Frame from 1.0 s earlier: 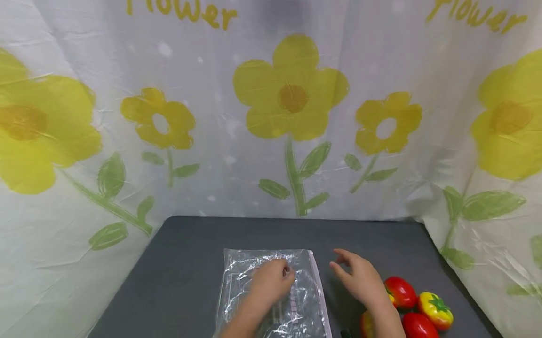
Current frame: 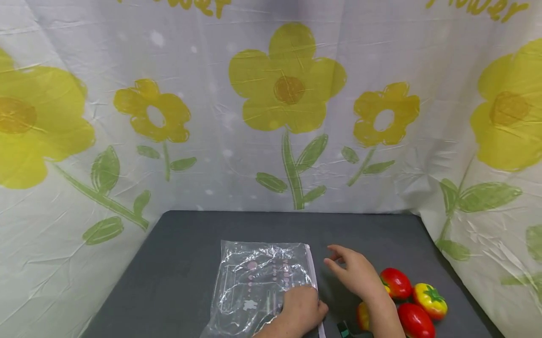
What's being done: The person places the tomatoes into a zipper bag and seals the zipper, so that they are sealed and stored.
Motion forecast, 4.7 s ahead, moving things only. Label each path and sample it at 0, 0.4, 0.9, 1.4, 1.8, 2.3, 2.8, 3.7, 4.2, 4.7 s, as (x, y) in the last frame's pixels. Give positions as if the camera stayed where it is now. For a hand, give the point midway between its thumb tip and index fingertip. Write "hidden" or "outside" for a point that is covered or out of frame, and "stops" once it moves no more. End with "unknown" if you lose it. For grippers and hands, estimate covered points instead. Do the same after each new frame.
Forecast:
clear plastic zipper bag: (265, 288) (259, 284) (253, 280) (250, 283) (245, 285) (240, 285) (248, 281) (236, 281) (233, 280) (230, 280)
left hand: (311, 306) (303, 292) (287, 281) (288, 283) (282, 270) (261, 264) (235, 258) (256, 257) stops
right hand: (320, 254) (315, 267) (299, 274) (291, 275) (281, 277) (289, 279) (304, 278) (314, 262) (356, 253) (383, 256)

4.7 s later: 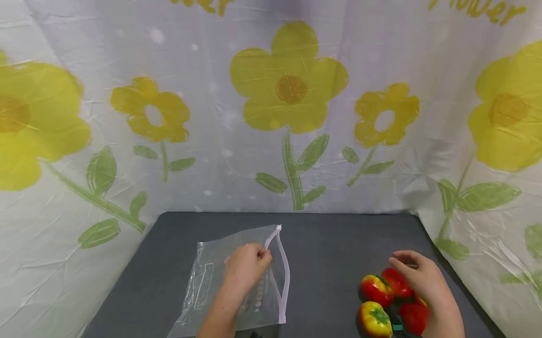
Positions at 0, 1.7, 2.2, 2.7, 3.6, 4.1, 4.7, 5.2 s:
yellow-red tomato with green stem: (423, 300) (423, 300) (430, 299) (418, 285) (396, 257) (358, 255) (339, 259) (323, 263)

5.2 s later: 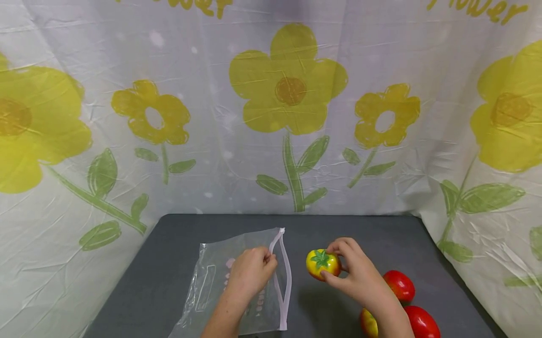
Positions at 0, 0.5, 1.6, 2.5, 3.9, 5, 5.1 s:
yellow-red tomato with green stem: (323, 265) (301, 271) (286, 275) (277, 269) stops
right hand: (319, 263) (297, 268) (281, 273) (294, 265) (354, 250) (400, 267) (399, 270)

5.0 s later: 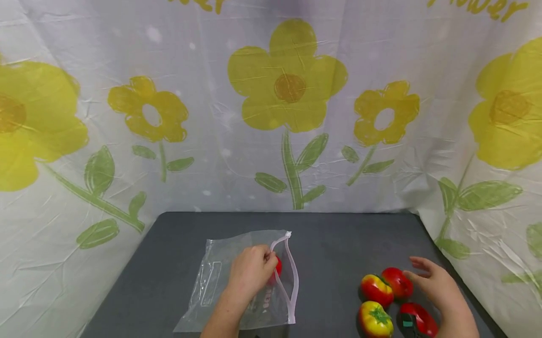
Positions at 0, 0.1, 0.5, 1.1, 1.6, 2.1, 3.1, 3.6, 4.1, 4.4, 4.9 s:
red oval tomato: (396, 283) (396, 283) (396, 282) (397, 274) (393, 259) (365, 251) (318, 261) (297, 272) (289, 278) (284, 282) (285, 284)
right hand: (398, 264) (397, 267) (389, 273) (394, 265) (391, 251) (365, 247) (316, 257) (294, 268) (284, 274) stops

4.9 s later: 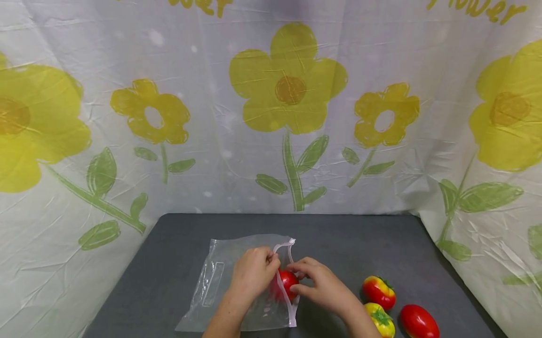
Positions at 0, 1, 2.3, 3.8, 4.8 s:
red and yellow tomato with green stem: (379, 292) (379, 292) (379, 292) (355, 267) (311, 282)
right hand: (283, 277) (332, 253) (377, 271) (347, 260) (305, 280)

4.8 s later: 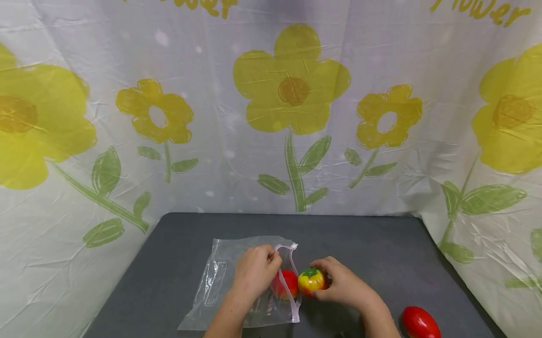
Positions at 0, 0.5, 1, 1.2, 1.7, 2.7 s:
red and yellow tomato with green stem: (313, 282) (300, 285) (287, 286) (282, 288) (277, 293) (279, 288)
right hand: (306, 280) (292, 284) (283, 285) (281, 287) (279, 288) (295, 280)

